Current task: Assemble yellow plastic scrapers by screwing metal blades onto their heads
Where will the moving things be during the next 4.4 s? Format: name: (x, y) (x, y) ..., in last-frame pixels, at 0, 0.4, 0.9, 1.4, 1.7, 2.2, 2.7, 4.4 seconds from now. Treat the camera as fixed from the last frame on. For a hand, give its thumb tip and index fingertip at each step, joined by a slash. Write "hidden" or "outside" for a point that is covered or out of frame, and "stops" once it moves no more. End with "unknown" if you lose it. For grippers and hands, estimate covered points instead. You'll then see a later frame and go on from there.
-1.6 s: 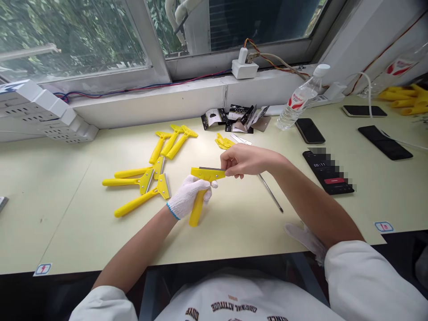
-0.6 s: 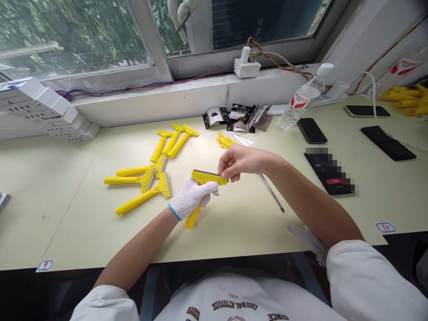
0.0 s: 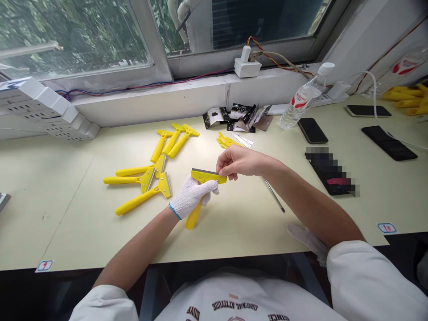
yellow plastic scraper: (202, 193) (202, 192) (203, 197) (205, 197) (204, 197) (204, 198) (206, 200) (207, 202)
metal scraper blade: (208, 171) (208, 171) (211, 176) (215, 178) (215, 179) (217, 179) (219, 182) (222, 186)
left hand: (217, 184)/(217, 190) (217, 183)/(216, 190) (221, 190)/(220, 196) (222, 192)/(219, 200) (223, 192)/(220, 200) (224, 193)/(222, 200) (226, 193)/(222, 205) (226, 194)/(223, 204)
right hand: (221, 178)/(220, 176) (223, 176)/(220, 175) (230, 181)/(225, 181) (234, 185)/(227, 184) (231, 185)/(223, 185) (230, 185)/(230, 186) (231, 191)/(233, 190) (234, 194)/(234, 193)

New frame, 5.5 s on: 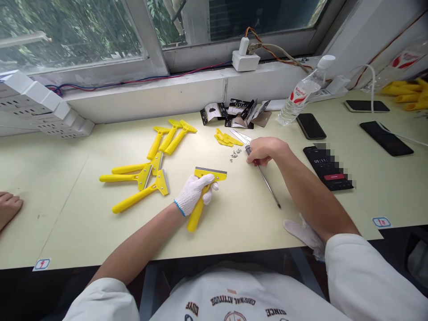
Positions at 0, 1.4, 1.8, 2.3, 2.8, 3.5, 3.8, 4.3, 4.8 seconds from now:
metal scraper blade: (211, 170) (207, 169) (207, 169) (204, 167) (205, 167) (205, 167) (206, 168) (209, 168) (218, 176)
screwdriver with purple and red handle: (261, 174) (236, 149) (237, 162) (239, 168) (240, 164) (242, 161) (246, 147) (251, 197) (249, 199)
left hand: (215, 175)/(215, 178) (214, 172)/(212, 179) (213, 173)/(213, 184) (211, 171)/(211, 179) (211, 172)/(212, 182) (212, 173)/(212, 182) (212, 172)/(211, 181) (214, 175)/(215, 177) (221, 185)/(219, 196)
right hand: (251, 164)/(258, 163) (226, 156)/(225, 136) (246, 159)/(241, 163) (248, 169)/(244, 169) (252, 164)/(249, 168) (245, 157)/(249, 154) (256, 131)/(256, 117) (236, 179)/(232, 176) (221, 177)/(218, 178)

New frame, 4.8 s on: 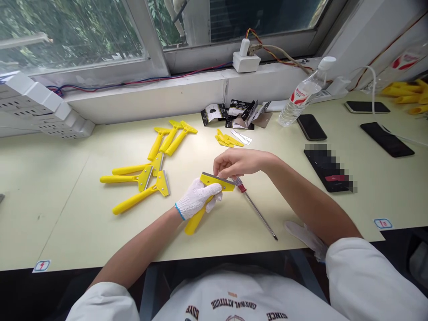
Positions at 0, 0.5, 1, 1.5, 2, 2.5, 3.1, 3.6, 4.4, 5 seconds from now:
metal scraper blade: (219, 177) (220, 179) (220, 181) (210, 170) stops
screwdriver with purple and red handle: (251, 200) (251, 200) (251, 200) (255, 204) (253, 124) (248, 131) (247, 132) (247, 134) (245, 150) (242, 165)
left hand: (222, 186)/(220, 198) (223, 189)/(220, 203) (223, 190)/(220, 202) (215, 176)/(214, 181) (214, 175)/(212, 182) (206, 173)/(213, 178) (194, 167)/(216, 174) stops
right hand: (222, 178)/(219, 178) (226, 181)/(224, 181) (225, 182)/(224, 181) (236, 182)/(246, 182) (273, 88)/(263, 102) (263, 98)/(256, 111) (263, 102)/(254, 110) (261, 101)/(257, 111) unknown

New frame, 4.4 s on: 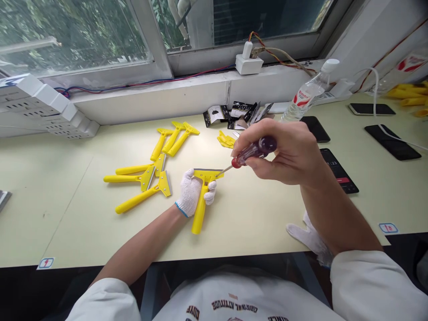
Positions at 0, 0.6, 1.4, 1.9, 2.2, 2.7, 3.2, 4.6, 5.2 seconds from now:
yellow plastic scraper: (203, 193) (204, 194) (202, 191) (202, 192) (202, 191) (204, 190) (205, 181) (206, 187) (207, 189)
metal scraper blade: (209, 169) (209, 170) (206, 168) (206, 169) (206, 169) (209, 167) (204, 159) (207, 164) (210, 167)
screwdriver with purple and red handle: (247, 152) (244, 167) (243, 163) (243, 163) (246, 162) (247, 146) (271, 173) (265, 177) (265, 177)
left hand: (197, 167)/(216, 174) (198, 169)/(217, 174) (194, 166)/(215, 171) (196, 167)/(215, 171) (195, 167)/(214, 172) (198, 166)/(216, 171) (212, 173)/(208, 168) (211, 174)/(216, 178) (213, 177)/(219, 184)

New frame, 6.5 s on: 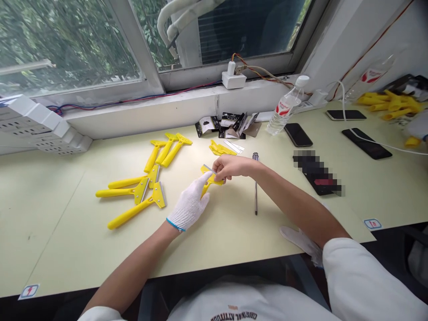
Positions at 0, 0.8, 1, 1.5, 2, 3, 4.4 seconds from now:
yellow plastic scraper: (208, 184) (202, 189) stops
screwdriver with purple and red handle: (256, 182) (256, 182) (256, 182) (256, 182) (256, 182) (256, 182) (233, 142)
left hand: (207, 196)/(209, 174) (205, 185)/(204, 174) stops
right hand: (217, 182)/(216, 178) (223, 163)/(224, 166) (218, 162)/(219, 164) (209, 167)/(205, 173) (208, 169)/(207, 170) (211, 167)/(214, 163) (238, 117)/(236, 113)

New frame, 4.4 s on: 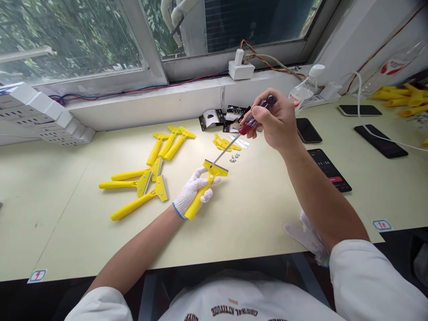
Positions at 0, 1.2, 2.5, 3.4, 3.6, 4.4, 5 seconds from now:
screwdriver with purple and red handle: (241, 133) (239, 150) (240, 147) (239, 153) (237, 153) (241, 150) (240, 151)
right hand: (246, 108)/(244, 104) (244, 146)/(242, 146) (248, 146)/(243, 142) (245, 149)/(242, 149) (242, 151)/(240, 144) (243, 136)/(244, 138) (242, 147)/(241, 140)

